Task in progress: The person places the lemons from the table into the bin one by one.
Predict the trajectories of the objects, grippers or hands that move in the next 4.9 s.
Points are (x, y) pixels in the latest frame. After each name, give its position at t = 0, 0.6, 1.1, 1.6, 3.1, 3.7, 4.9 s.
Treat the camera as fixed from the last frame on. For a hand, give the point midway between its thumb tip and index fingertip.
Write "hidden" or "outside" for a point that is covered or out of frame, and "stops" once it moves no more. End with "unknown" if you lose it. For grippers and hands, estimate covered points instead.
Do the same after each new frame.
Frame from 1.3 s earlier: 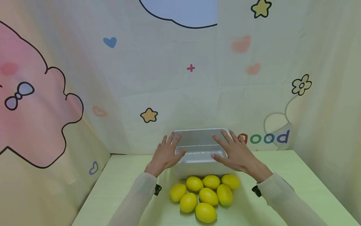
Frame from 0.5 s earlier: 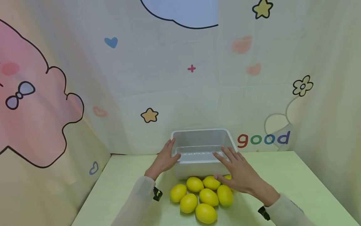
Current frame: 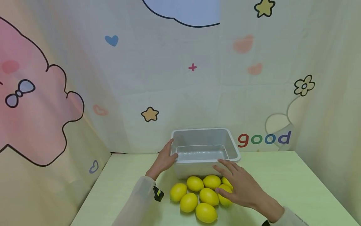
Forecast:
yellow lemon: (225, 195) (225, 195) (225, 195) (225, 196) (227, 196) (227, 184) (222, 151)
right hand: (214, 173) (217, 187) (217, 191) (216, 193) (218, 194) (219, 181) (213, 151)

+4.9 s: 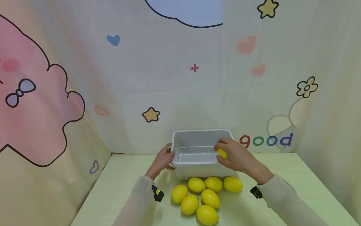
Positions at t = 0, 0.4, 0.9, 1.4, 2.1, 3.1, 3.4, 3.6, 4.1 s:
yellow lemon: (224, 153) (222, 147) (220, 139) (218, 135) (218, 133) (220, 140) (221, 144) (213, 161) (213, 161)
right hand: (215, 153) (214, 147) (213, 139) (212, 136) (213, 136) (212, 141) stops

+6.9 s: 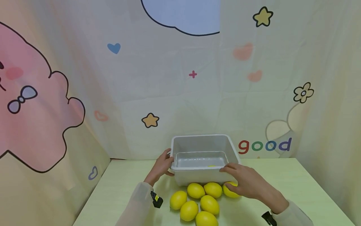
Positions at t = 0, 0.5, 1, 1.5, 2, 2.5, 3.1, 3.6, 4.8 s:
yellow lemon: (231, 190) (231, 190) (231, 190) (231, 191) (231, 195) (232, 198) (233, 199) (232, 197) (229, 172)
right hand: (222, 175) (225, 183) (225, 187) (225, 186) (224, 191) (225, 196) (229, 197) (226, 195) (223, 172)

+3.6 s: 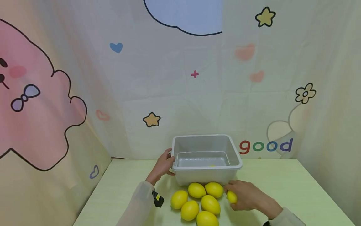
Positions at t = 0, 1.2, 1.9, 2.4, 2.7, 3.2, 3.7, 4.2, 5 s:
yellow lemon: (233, 197) (231, 172) (226, 160) (223, 150) (221, 145) (218, 138) (215, 136) (216, 137) (217, 144)
right hand: (226, 195) (224, 172) (219, 160) (217, 151) (215, 146) (214, 141) (213, 139) (213, 141) (211, 146)

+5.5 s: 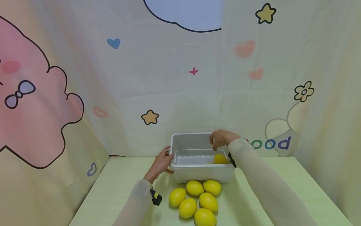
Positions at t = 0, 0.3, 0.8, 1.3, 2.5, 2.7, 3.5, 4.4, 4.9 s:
right hand: (213, 145) (213, 144) (212, 143) (211, 145) (208, 162) (208, 167) (205, 182) (200, 205) (195, 216)

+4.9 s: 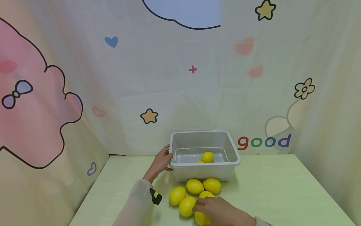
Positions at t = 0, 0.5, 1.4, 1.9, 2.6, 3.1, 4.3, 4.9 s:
yellow lemon: (204, 217) (203, 218) (202, 221) (204, 219) (207, 216) (211, 200) (223, 161) (221, 146)
right hand: (195, 215) (195, 217) (194, 225) (197, 224) (199, 216) (205, 197) (215, 160) (213, 147)

